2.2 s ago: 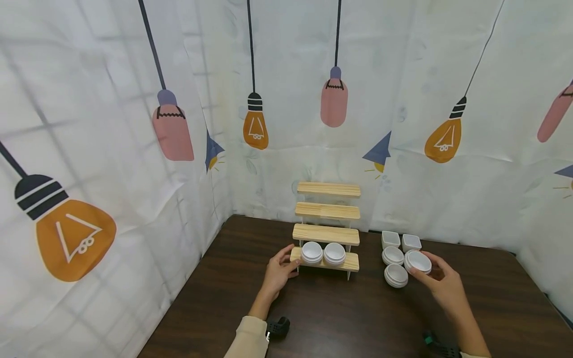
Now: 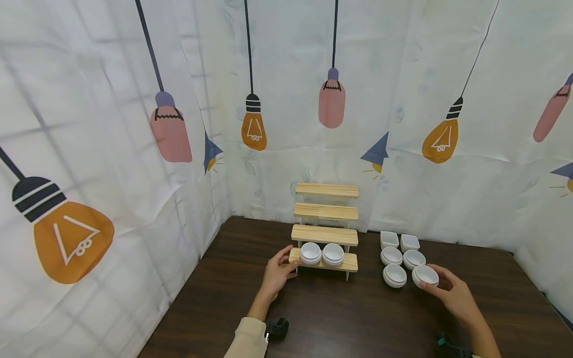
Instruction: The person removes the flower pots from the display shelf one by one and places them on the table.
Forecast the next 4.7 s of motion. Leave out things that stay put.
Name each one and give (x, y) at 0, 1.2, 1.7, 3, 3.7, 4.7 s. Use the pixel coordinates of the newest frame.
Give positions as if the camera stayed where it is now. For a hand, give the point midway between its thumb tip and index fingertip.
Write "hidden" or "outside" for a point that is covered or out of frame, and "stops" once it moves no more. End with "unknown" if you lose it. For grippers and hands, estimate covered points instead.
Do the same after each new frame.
right hand: (419, 277) (414, 281) (414, 281) (414, 280) (417, 279) (403, 263)

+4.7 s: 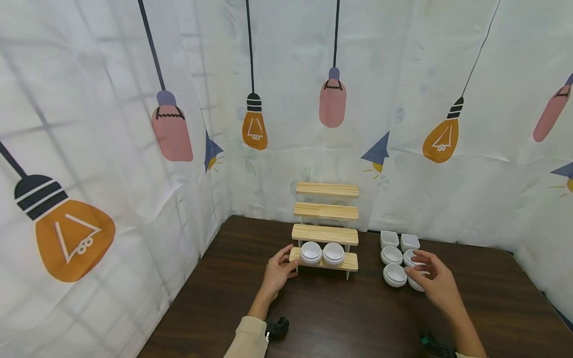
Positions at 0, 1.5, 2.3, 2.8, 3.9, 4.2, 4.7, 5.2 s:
right hand: (403, 262) (334, 259) (325, 254) (325, 255) (325, 256) (325, 257) (325, 257) (329, 259)

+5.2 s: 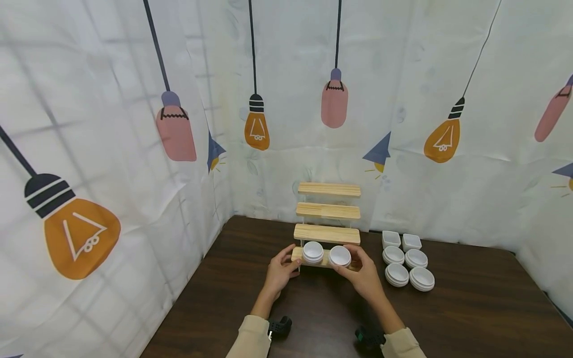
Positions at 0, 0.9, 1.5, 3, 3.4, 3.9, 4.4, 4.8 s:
round white flower pot: (339, 257) (351, 262) (357, 266) (375, 276) (378, 280) (383, 284) (389, 289) (393, 292)
right hand: (331, 259) (342, 264) (348, 268) (366, 278) (370, 282) (376, 286) (381, 291) (386, 294)

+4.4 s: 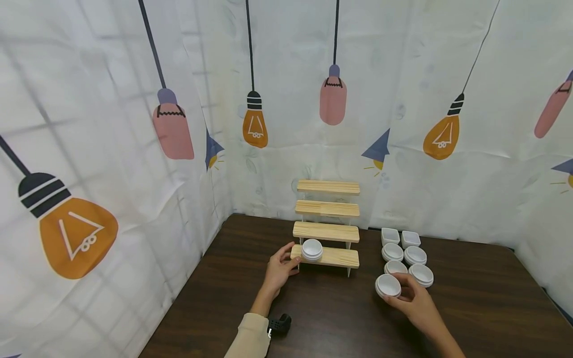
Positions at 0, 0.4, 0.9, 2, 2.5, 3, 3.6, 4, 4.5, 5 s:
round white flower pot: (388, 286) (392, 290) (397, 292) stops
right hand: (380, 288) (385, 291) (389, 293) (396, 296) (396, 296) (396, 296) (396, 296) (397, 295) (397, 296) (399, 287)

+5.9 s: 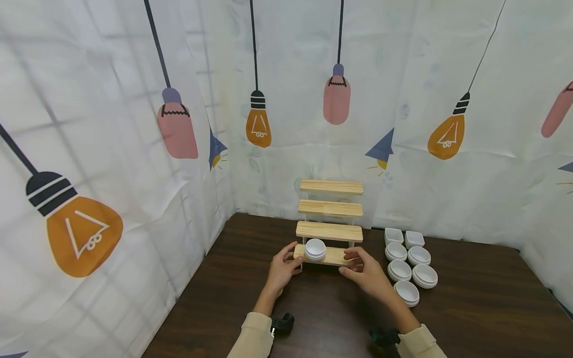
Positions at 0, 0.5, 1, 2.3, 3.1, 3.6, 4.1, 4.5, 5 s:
right hand: (335, 262) (314, 252) (308, 250) (307, 250) (307, 253) (309, 254) (311, 255) stops

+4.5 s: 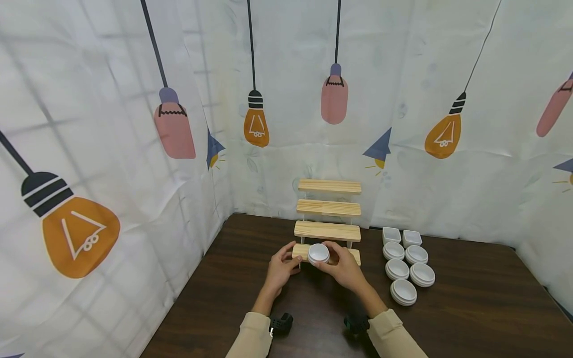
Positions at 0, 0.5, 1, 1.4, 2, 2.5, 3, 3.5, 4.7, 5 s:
round white flower pot: (319, 255) (320, 256) (321, 258) (322, 260) (325, 262) (329, 264) (336, 266) (345, 266) (379, 272) (390, 273)
right hand: (309, 257) (310, 258) (311, 260) (313, 261) (315, 264) (321, 266) (328, 268) (337, 268) (371, 274) (382, 276)

